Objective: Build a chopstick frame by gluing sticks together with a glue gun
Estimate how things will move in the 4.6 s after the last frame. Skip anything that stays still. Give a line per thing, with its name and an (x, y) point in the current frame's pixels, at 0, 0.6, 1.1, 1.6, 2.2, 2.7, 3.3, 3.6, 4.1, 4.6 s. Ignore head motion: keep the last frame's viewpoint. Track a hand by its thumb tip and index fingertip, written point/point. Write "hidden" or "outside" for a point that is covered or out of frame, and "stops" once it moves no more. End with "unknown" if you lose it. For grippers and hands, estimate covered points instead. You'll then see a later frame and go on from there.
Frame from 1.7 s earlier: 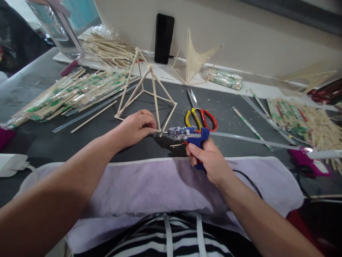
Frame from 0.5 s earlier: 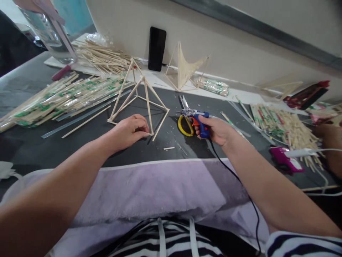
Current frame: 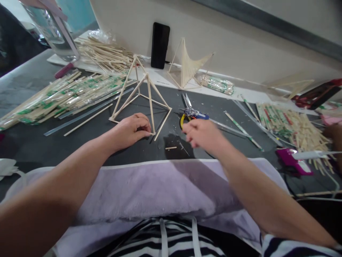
right hand: (183, 126)/(185, 133) (153, 133)/(159, 138) (152, 131)/(160, 137) (153, 133)/(157, 138) (154, 134)/(157, 137) (154, 134)/(157, 137) (154, 135)/(156, 138) (154, 135)/(155, 138) (153, 134)/(155, 136) (154, 130)/(156, 134)

